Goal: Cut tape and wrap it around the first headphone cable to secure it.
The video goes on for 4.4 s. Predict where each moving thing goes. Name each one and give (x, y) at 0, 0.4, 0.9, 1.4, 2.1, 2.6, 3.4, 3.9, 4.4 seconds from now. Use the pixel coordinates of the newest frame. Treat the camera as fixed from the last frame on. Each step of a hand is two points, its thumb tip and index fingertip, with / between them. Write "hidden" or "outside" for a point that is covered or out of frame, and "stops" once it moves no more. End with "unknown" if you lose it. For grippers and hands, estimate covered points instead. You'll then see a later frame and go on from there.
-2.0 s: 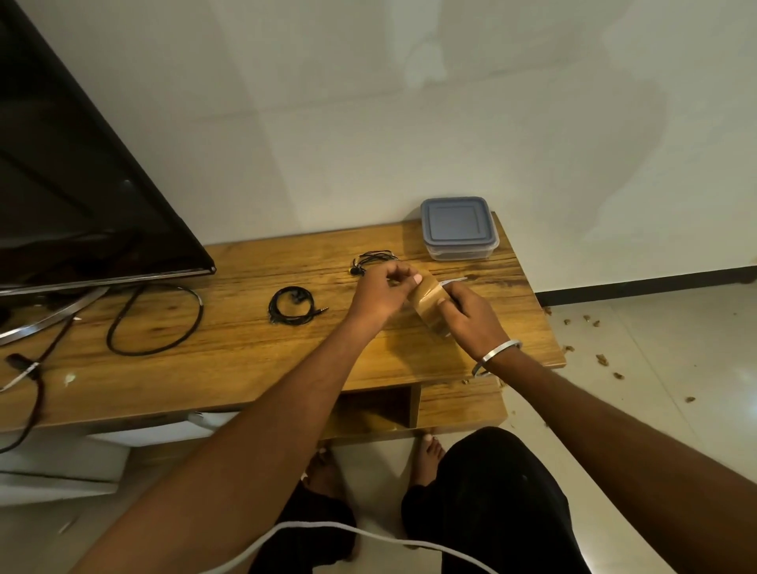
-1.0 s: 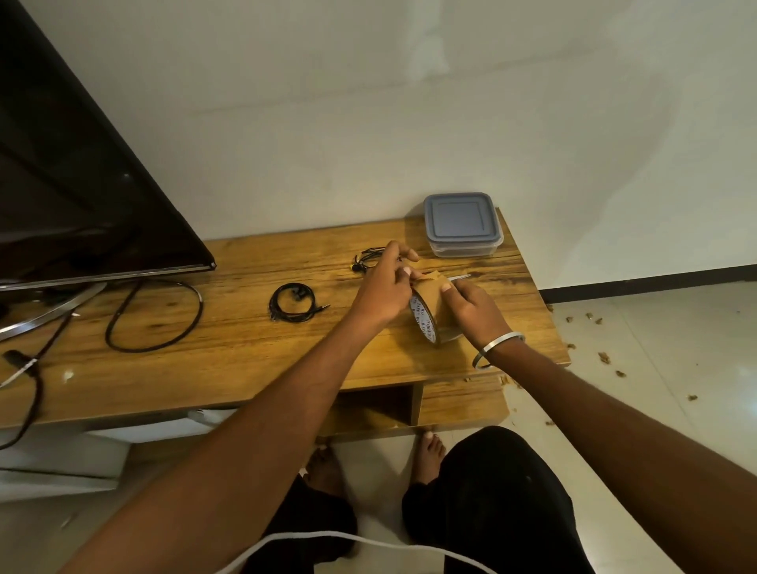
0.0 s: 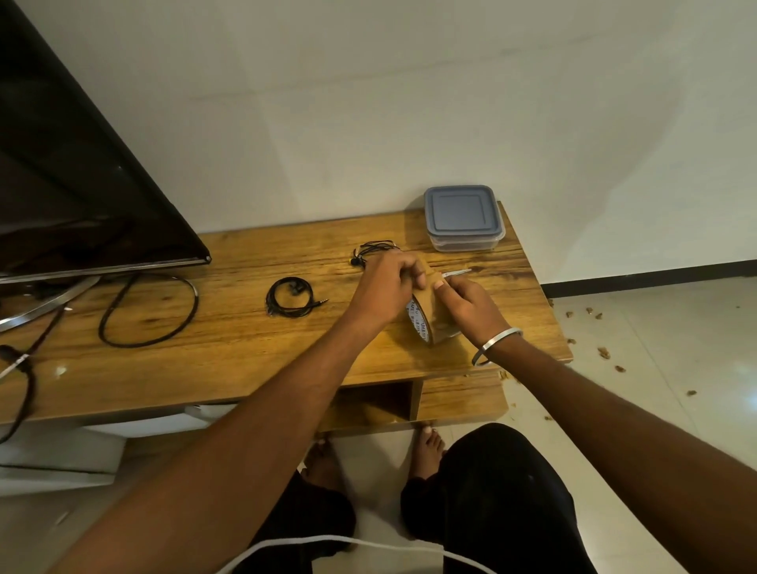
brown packing tape roll: (432, 311) (430, 309) (432, 311) (431, 307) (427, 308) (424, 305) (410, 311) (413, 312) (418, 312)
orange-handled scissors: (448, 275) (448, 275) (452, 280) (456, 285) (461, 290) (450, 281) (451, 276) (438, 276) (437, 272)
left hand: (405, 275)/(423, 281) (416, 274)/(422, 268) (420, 280)/(425, 268) (418, 274)/(426, 260) (404, 279)/(412, 263) (397, 277)/(404, 263) (391, 281)/(400, 262) (395, 279)/(406, 263) (399, 280)/(411, 262)
right hand: (437, 278)/(425, 285) (443, 270)/(437, 294) (421, 287)/(419, 270) (456, 295)/(464, 278) (465, 292)/(484, 287) (463, 291)/(464, 297) (461, 288)/(469, 293) (453, 287)/(457, 293) (454, 282)/(463, 285)

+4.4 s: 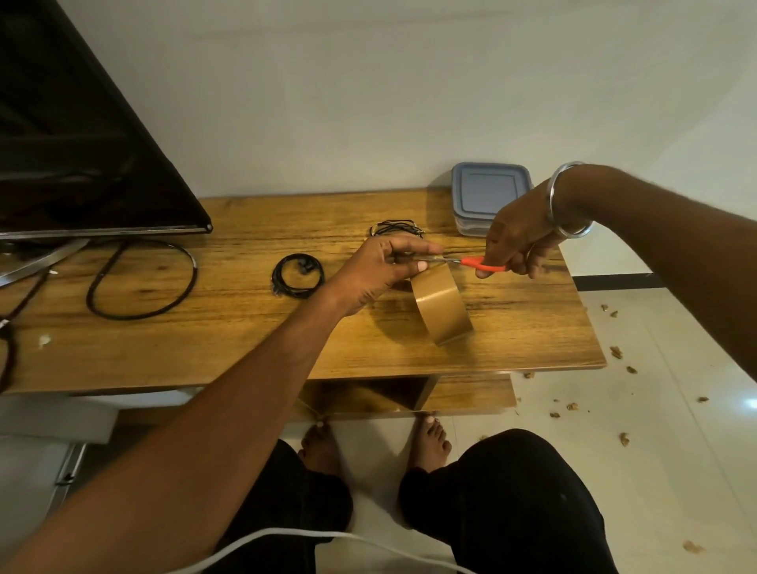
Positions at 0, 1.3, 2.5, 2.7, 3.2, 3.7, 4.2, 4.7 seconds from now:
brown packing tape roll: (442, 304) (451, 305) (458, 305) (459, 304) (459, 302) (460, 302) (498, 271) (495, 297)
orange-handled scissors: (471, 262) (475, 258) (471, 260) (471, 261) (472, 261) (468, 250) (488, 230) (481, 277)
small strip of brown tape: hidden hidden hidden hidden hidden (430, 230) (447, 219) hidden
left hand: (423, 266)/(439, 247) (421, 269)/(445, 248) (423, 274)/(443, 247) (422, 275)/(442, 249) (425, 277)/(442, 238) (430, 271)/(436, 232) (453, 258)/(451, 223) (458, 276)/(445, 251)
right hand: (488, 273)/(498, 277) (496, 258)/(498, 258) (493, 266)/(503, 264) (492, 267)/(503, 266) (491, 270)/(503, 272) (462, 275)/(457, 257) (492, 262)/(488, 221) (480, 302)/(480, 255)

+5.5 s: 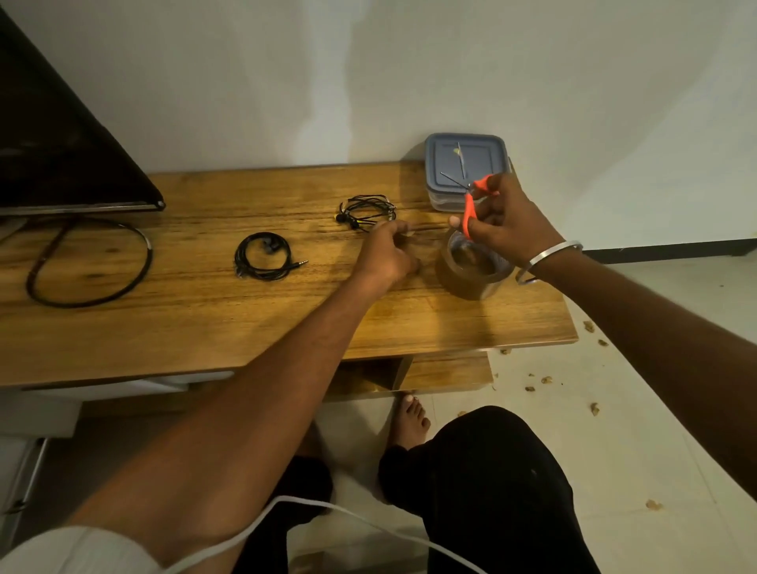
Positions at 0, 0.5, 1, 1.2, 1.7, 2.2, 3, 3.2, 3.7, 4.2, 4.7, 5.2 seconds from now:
orange-handled scissors: (471, 193) (374, 272) (354, 289) (345, 285) stops
coiled black headphone cable: (264, 256) (264, 256) (264, 256) (264, 256) (264, 256) (277, 255) (280, 256) (280, 248) (287, 240) (271, 235) (277, 243) (275, 246)
small strip of brown tape: hidden (335, 207) (317, 221) (325, 232) (311, 246) (324, 240) (318, 248) (318, 246) (311, 243) (311, 243) (288, 257) (282, 264)
left hand: (419, 268)/(410, 230) (328, 228)/(334, 195) (305, 249)/(310, 201) (300, 252)/(308, 204) (293, 262)/(302, 211) (243, 251)/(250, 240) (263, 275)/(269, 266) (261, 259)/(265, 256) (274, 246)/(276, 244) (255, 215)/(258, 215) (256, 219)/(268, 224) (262, 223)/(270, 220)
right hand: (454, 223)/(471, 188) (384, 285)/(405, 289) (379, 268)/(393, 266) (344, 228)/(343, 239) (314, 238)/(315, 240) (326, 230)/(324, 230) (322, 239)/(322, 241) (321, 238)/(322, 241) (314, 235)/(315, 237) (314, 235)/(314, 236) (288, 257)/(287, 250) (285, 271)/(286, 258)

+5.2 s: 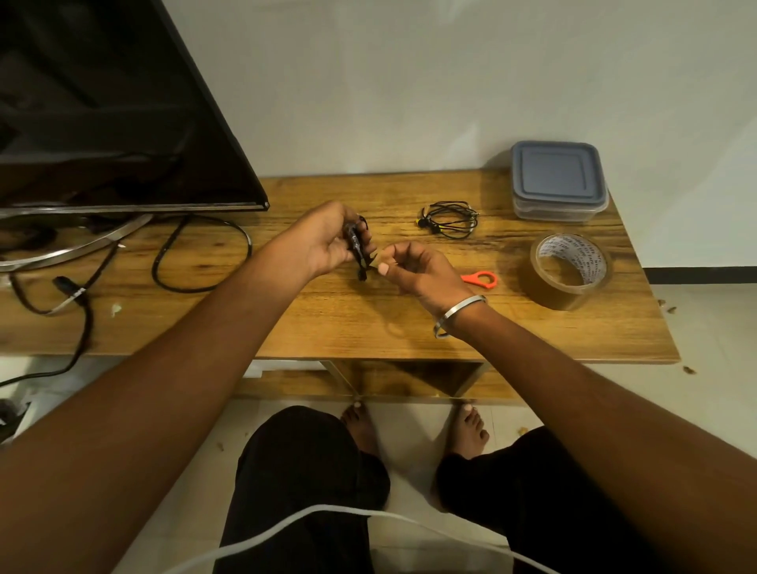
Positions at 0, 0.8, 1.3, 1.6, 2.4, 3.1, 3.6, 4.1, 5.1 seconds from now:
coiled black headphone cable: (357, 246) (372, 244) (376, 245) (379, 245) (382, 245) (383, 246) (389, 251) (391, 255) (377, 262)
small strip of brown tape: (377, 263) (380, 251) (381, 248) (383, 245) (385, 243) (390, 245) stops
left hand: (356, 224)/(366, 222) (363, 240)/(370, 218) (368, 240)/(372, 216) (367, 240)/(371, 217) (371, 239)/(377, 220) (375, 242)/(378, 222) (380, 241)/(385, 228) (384, 236)/(383, 224) (372, 245)/(377, 234)
right hand: (379, 269)/(381, 257) (385, 245)/(387, 244) (385, 244)/(387, 239) (388, 240)/(390, 236) (390, 238)/(390, 231) (383, 250)/(384, 243) (396, 247)/(394, 241) (400, 246)/(396, 246) (384, 253)/(381, 252)

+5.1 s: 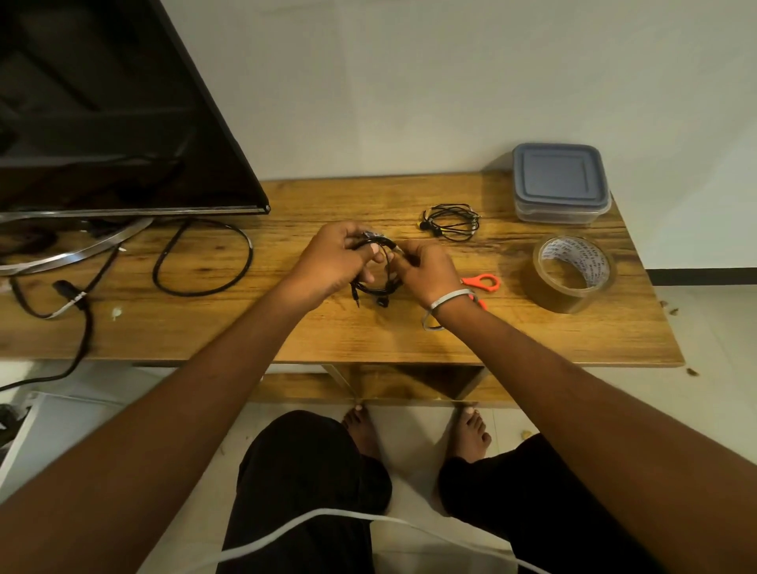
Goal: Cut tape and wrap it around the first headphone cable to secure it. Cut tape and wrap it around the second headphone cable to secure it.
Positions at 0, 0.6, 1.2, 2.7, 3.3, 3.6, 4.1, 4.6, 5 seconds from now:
brown packing tape roll: (570, 272) (570, 272) (570, 272) (553, 258) (544, 264) (542, 275) (545, 274) (558, 281) (558, 280)
coiled black headphone cable: (378, 265) (367, 271) (357, 279) (369, 283) stops
left hand: (374, 248)/(378, 237) (358, 251)/(365, 247) (347, 267)/(340, 261) (536, 269)/(529, 239) (522, 235)/(524, 235) (519, 232)/(524, 231) (522, 225)/(525, 226) (537, 229)/(545, 226) (533, 236)/(549, 226)
right hand: (386, 256)/(383, 255) (368, 274)/(380, 246) (368, 264)/(375, 259) (572, 263)/(567, 263) (552, 250)/(549, 264) (551, 244)/(545, 269) (547, 237)/(546, 252) (545, 224)/(543, 216) (552, 222)/(548, 221)

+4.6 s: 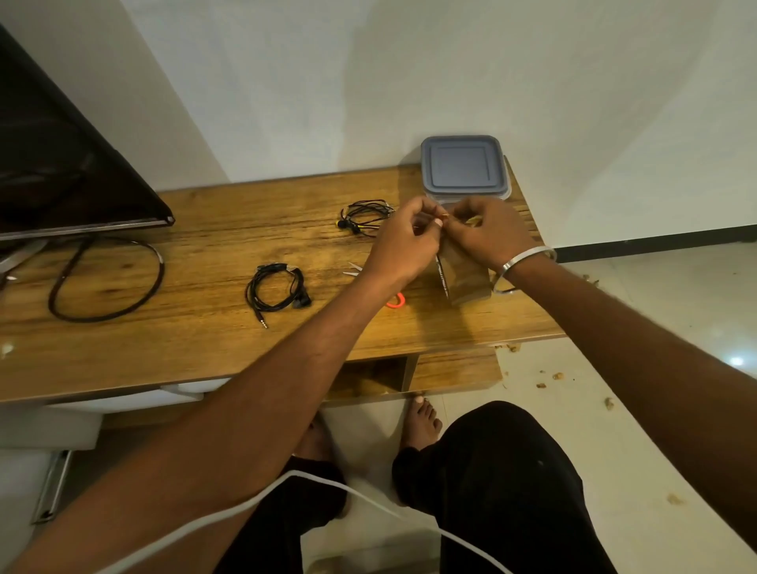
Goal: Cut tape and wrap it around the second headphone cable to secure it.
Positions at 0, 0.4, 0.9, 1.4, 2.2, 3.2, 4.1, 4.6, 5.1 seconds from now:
brown packing tape roll: (464, 267) (464, 266) (460, 268) (454, 271) (456, 257) (457, 262) (442, 265) (449, 272) (450, 275)
orange-handled scissors: (381, 283) (381, 283) (381, 283) (381, 283) (381, 283) (377, 292) (541, 284) (524, 259) (524, 248)
left hand: (438, 220)/(445, 215) (436, 227)/(448, 216) (460, 238)/(452, 215) (455, 237)/(461, 223) (454, 231)/(461, 216) (458, 233)/(464, 211) (453, 225)/(463, 208) (469, 240)/(484, 221) (468, 246)/(485, 220)
right hand: (444, 214)/(445, 206) (450, 211)/(449, 211) (457, 205)/(453, 206) (459, 198)/(459, 208) (423, 295)/(407, 307) (398, 287)/(395, 265) (546, 313)/(553, 312) (523, 285)/(544, 284) (527, 272)/(545, 263)

